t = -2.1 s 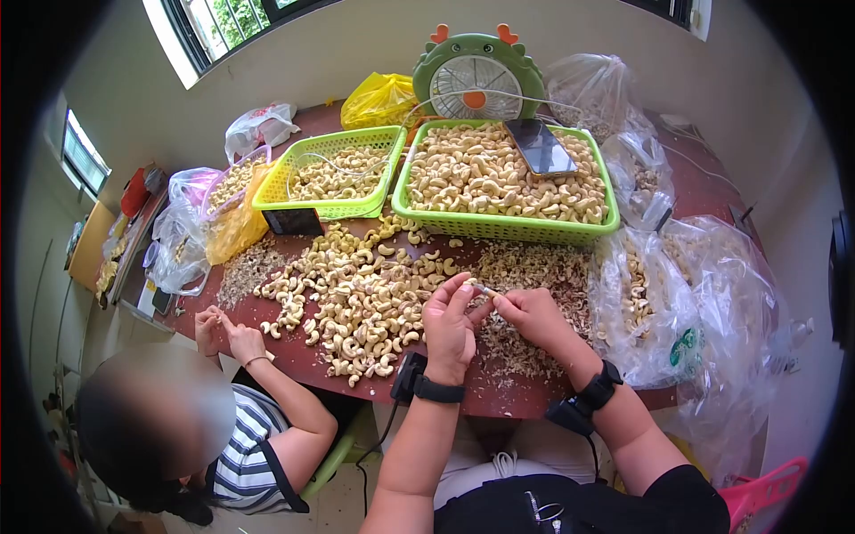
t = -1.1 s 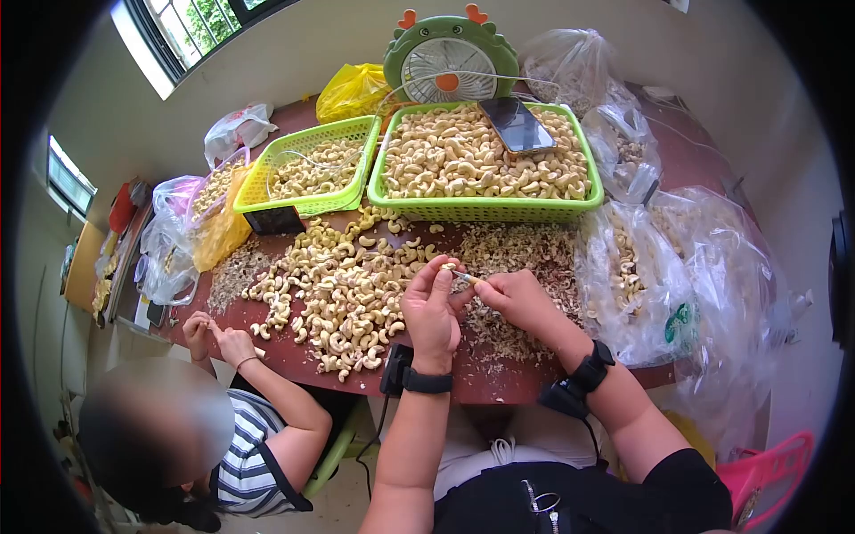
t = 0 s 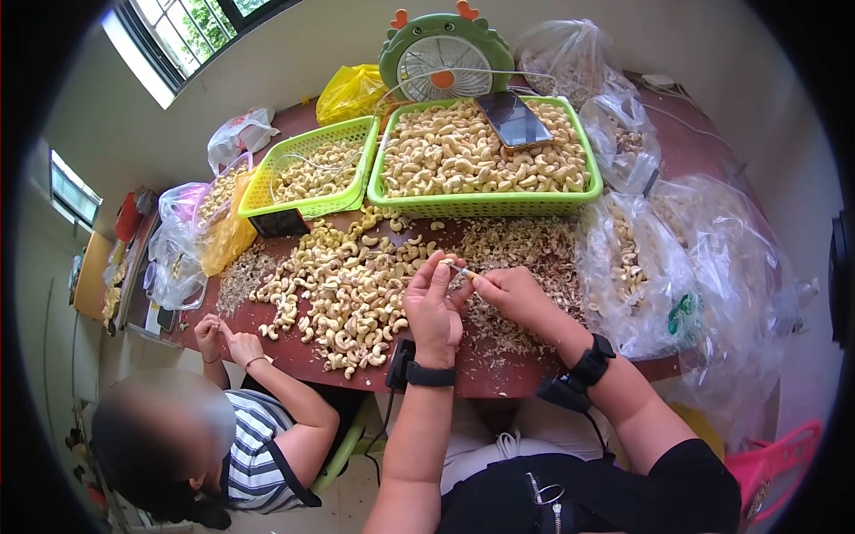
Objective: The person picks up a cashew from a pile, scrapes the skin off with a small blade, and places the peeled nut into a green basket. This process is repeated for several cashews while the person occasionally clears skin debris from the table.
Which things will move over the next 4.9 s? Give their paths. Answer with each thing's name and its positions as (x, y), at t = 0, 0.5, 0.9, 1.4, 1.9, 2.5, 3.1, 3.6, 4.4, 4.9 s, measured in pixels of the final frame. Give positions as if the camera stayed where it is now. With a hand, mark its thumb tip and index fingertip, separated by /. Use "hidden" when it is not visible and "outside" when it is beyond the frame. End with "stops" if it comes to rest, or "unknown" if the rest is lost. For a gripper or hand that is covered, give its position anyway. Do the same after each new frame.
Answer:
small peeling knife: (468, 274) (469, 276) (470, 274) (475, 267) (487, 257) (491, 245) (491, 245) (483, 253) (474, 264) (475, 262)
cashew nut: (446, 263) (447, 263) (448, 266) (445, 263) (438, 268) (319, 267) hidden hidden hidden hidden
left hand: (442, 267)/(442, 255) (443, 267)/(442, 253) (441, 268)/(441, 259) (449, 271)/(437, 253) (440, 280)/(431, 270) (327, 274)/(313, 264) (438, 265)/(435, 256) (462, 257)/(453, 234) (458, 260)/(449, 244) (459, 260)/(448, 243)
right hand: (475, 283)/(485, 295) (477, 285)/(486, 296) (478, 284)/(486, 294) (480, 276)/(492, 290) (490, 264)/(504, 280) (501, 254)/(510, 273) (498, 255)/(510, 272) (489, 262)/(497, 283) (483, 270)/(495, 293) (484, 270)/(487, 290)

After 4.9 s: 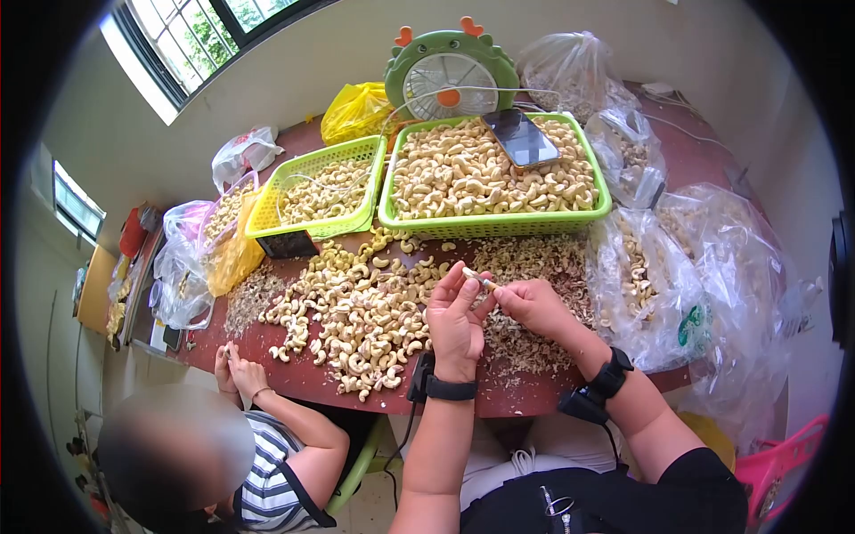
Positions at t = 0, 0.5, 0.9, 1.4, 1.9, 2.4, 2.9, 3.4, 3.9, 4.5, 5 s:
small peeling knife: (489, 284) (495, 281) (499, 275) (502, 268) (504, 270) (501, 273) (493, 277) (496, 277) (496, 279) (498, 282) (501, 274)
cashew nut: (469, 272) (476, 276) (474, 275) (458, 325) hidden hidden hidden hidden hidden hidden hidden
cashew nut: hidden hidden hidden hidden hidden (465, 257) (470, 256) (479, 266) (481, 267) (487, 270) (480, 267)
left hand: (474, 283)/(462, 266) (475, 284)/(467, 266) (461, 283)/(462, 268) (456, 334)/(438, 317) (432, 295)/(422, 301) (469, 267)/(463, 253) (468, 266)/(468, 252) (471, 271)/(473, 257) (482, 278)/(478, 253) (487, 282)/(485, 263) (473, 269)/(469, 260)
right hand: (499, 292)/(502, 311) (499, 288)/(508, 310) (504, 282)/(515, 310) (510, 277)/(519, 300) (511, 277)/(521, 296) (507, 280)/(513, 300) (501, 287)/(510, 305) (502, 286)/(509, 305) (503, 286)/(509, 308) (503, 286)/(513, 312) (507, 279)/(516, 307)

